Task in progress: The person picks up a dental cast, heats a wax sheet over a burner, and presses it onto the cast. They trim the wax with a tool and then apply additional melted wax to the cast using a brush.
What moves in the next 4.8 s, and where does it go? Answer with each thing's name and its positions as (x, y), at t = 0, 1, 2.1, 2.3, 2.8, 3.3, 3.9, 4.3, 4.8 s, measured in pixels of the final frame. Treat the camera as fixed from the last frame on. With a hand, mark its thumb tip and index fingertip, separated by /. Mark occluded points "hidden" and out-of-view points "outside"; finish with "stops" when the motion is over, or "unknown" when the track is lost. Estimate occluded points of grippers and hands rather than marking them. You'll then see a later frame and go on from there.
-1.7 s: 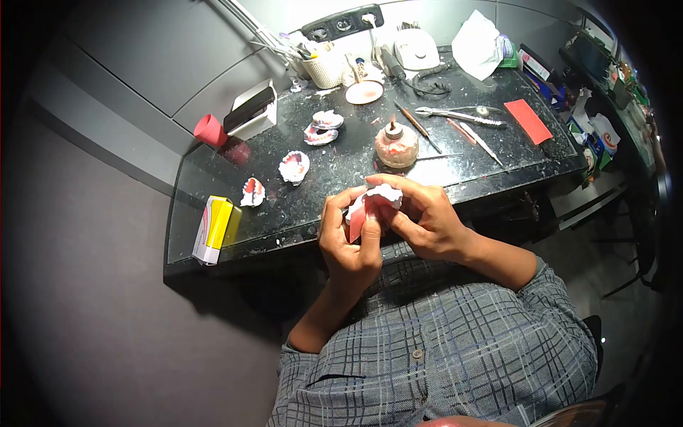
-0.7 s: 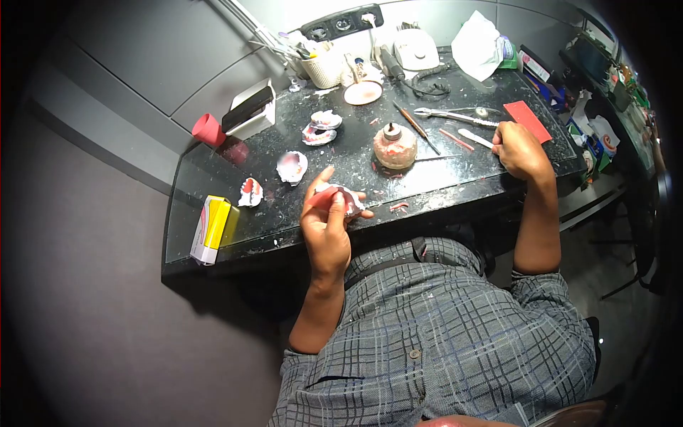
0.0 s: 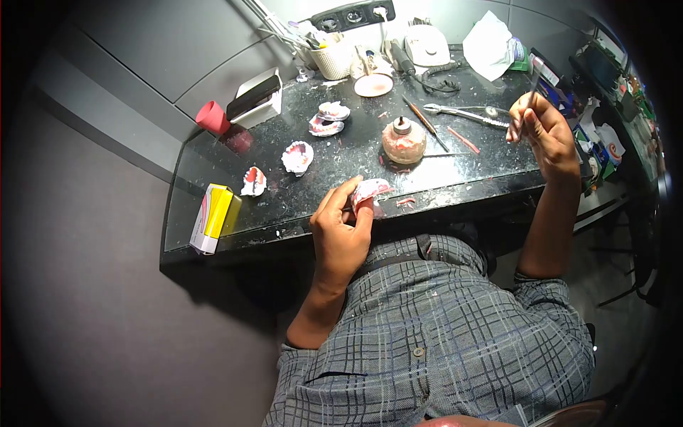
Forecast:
white dental cast with pink wax: (369, 193) (375, 212) (373, 213) (372, 213) (371, 210) (371, 208) (370, 206) (373, 212) (379, 209)
metal wax knife: (528, 105) (421, 233) (414, 236) (413, 237) (411, 236) (412, 237) (407, 233) (421, 204) (462, 173)
pink wax sheet piece: (367, 201) (383, 188) (379, 184) (377, 183) (374, 180) (372, 179) (371, 179) (386, 192) (423, 160)
left hand: (365, 200)/(360, 176) (367, 201)/(369, 180) (365, 196)/(368, 180) (363, 196)/(370, 182) (361, 195)/(368, 178) (360, 194)/(366, 178) (357, 192)/(361, 174) (368, 197)/(376, 185) (374, 199)/(379, 181)
right hand: (526, 107)/(516, 111) (399, 228)/(388, 206) (395, 225)/(387, 205) (394, 223)/(386, 205) (393, 224)/(387, 204) (391, 222)/(387, 205) (390, 220)/(388, 203) (400, 196)/(399, 177) (435, 159)/(438, 150)

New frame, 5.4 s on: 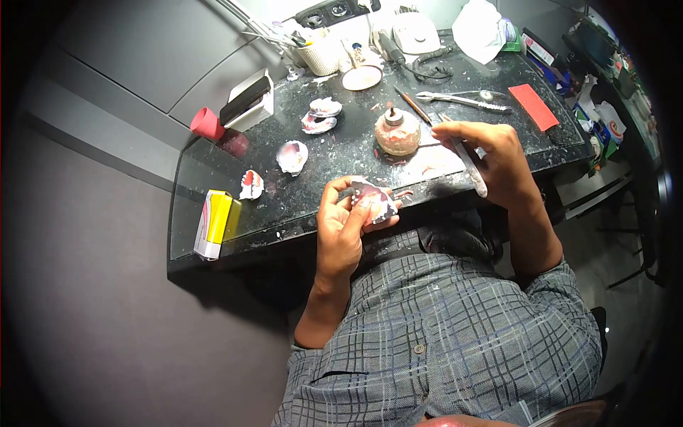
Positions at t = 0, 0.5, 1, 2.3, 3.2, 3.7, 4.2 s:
white dental cast with pink wax: (374, 203) (357, 199) (358, 194) (363, 195) (368, 198) (361, 197) (354, 197)
metal wax knife: (464, 158) (413, 220) (418, 217) (411, 213) (415, 220) (411, 225) (409, 228)
left hand: (366, 195)/(358, 174) (358, 197)/(340, 179) (362, 196)/(354, 167) (368, 200)/(362, 172) (369, 198)/(366, 175) (366, 194)/(358, 173) (360, 194)/(352, 174)
right hand: (447, 150)/(439, 132) (397, 212)/(379, 193) (393, 215)/(387, 204) (394, 210)/(389, 202) (408, 218)/(390, 200) (394, 215)/(387, 202) (393, 215)/(382, 201)

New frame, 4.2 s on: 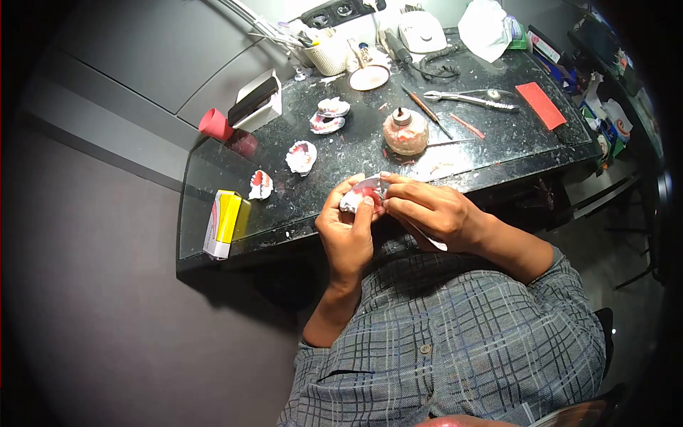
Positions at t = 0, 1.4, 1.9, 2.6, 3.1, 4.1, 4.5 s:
metal wax knife: (417, 227) (423, 214) (418, 218) (417, 214) (412, 212) stops
left hand: (368, 194)/(361, 173) (373, 193)/(370, 175) stops

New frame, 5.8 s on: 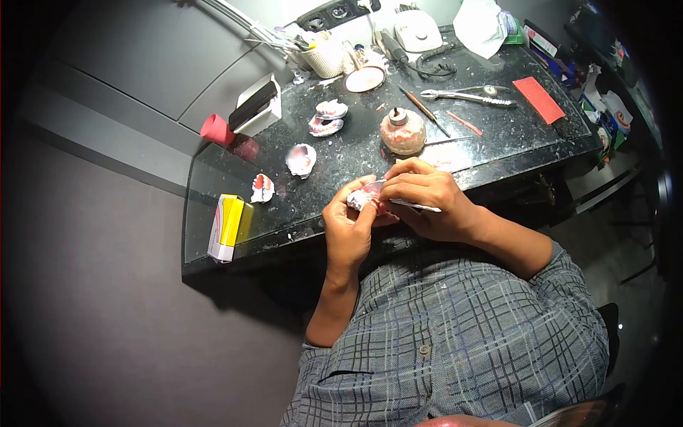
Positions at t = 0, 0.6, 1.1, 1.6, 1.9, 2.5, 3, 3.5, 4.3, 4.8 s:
metal wax knife: (409, 204) (409, 205) (410, 204) (412, 200) (415, 198) (416, 197) (418, 195) (411, 197) (375, 29) (377, 12)
right hand: (390, 204)/(390, 196) (389, 207)/(387, 196) (389, 206)/(386, 195) (391, 201)/(391, 193) (392, 199)/(393, 191) (394, 199)/(395, 191) (395, 196)/(397, 190) (391, 199)/(393, 192) (357, 32)/(362, 38) (365, 18)/(367, 20)

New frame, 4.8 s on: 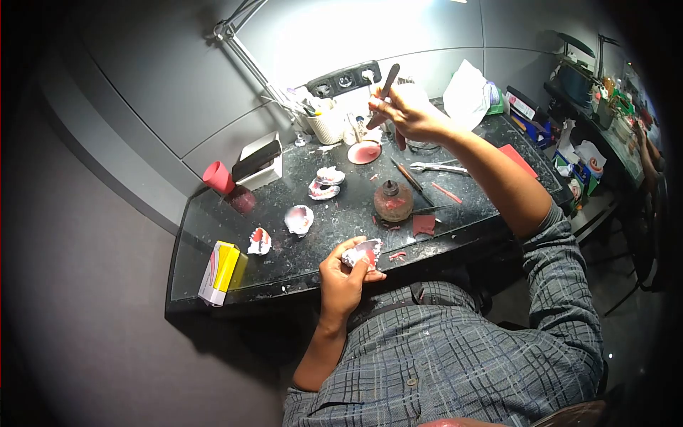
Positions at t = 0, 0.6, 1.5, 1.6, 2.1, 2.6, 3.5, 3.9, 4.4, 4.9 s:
white dental cast with pink wax: (363, 254) (355, 240) (385, 234) (386, 235) (386, 255) (382, 254) (380, 262) (373, 254) (366, 256) (363, 259)
metal wax knife: (383, 93) (467, 183) (404, 236) (403, 237) (390, 255) (391, 241) (394, 247) (456, 214) (443, 242) (416, 270)
left hand: (365, 254)/(366, 237) (358, 240)/(358, 221) (382, 240)/(382, 223) (386, 238)/(385, 224) (391, 264)/(389, 243) (384, 253)/(388, 238) (382, 253)/(383, 245) (373, 242)/(374, 234) (365, 248)/(366, 234) (362, 251)/(361, 236)
right hand: (373, 98)/(374, 99) (453, 184)/(432, 173) (400, 234)/(400, 216) (397, 238)/(399, 220) (400, 258)/(403, 246) (390, 249)/(392, 235) (395, 253)/(391, 241) (446, 209)/(415, 210) (408, 249)/(401, 231) (394, 274)/(382, 252)

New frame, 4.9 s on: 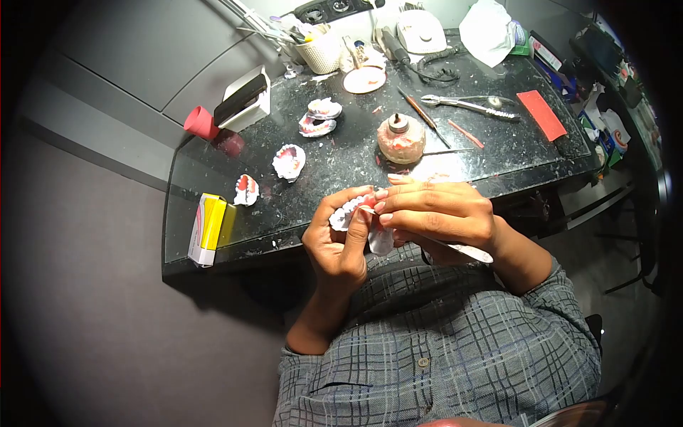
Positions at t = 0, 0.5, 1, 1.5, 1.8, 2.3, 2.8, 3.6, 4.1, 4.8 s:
white dental cast with pink wax: (363, 217) (361, 215) (361, 215) (361, 217) (360, 217) (356, 211) (348, 207) (350, 204) (347, 202) (377, 220)
metal wax knife: (432, 239) (427, 245) (428, 244) (428, 241) (426, 238) (414, 244) (408, 240) (410, 236) (418, 229) (428, 197)
left hand: (362, 206)/(361, 187) (359, 207)/(360, 187) (360, 207)/(361, 187) (357, 206)/(359, 188) (356, 205)/(359, 187) (354, 199)/(347, 184) (350, 197)/(338, 181) (346, 196)/(331, 182) (340, 194)/(327, 180) (379, 212)/(377, 193)
right hand: (402, 239)/(388, 213) (401, 238)/(389, 212) (399, 239)/(389, 213) (404, 235)/(391, 211) (399, 231)/(387, 206) (385, 226)/(380, 204) (382, 220)/(377, 200) (381, 215)/(378, 200) (386, 212)/(386, 198) (415, 195)/(409, 182)

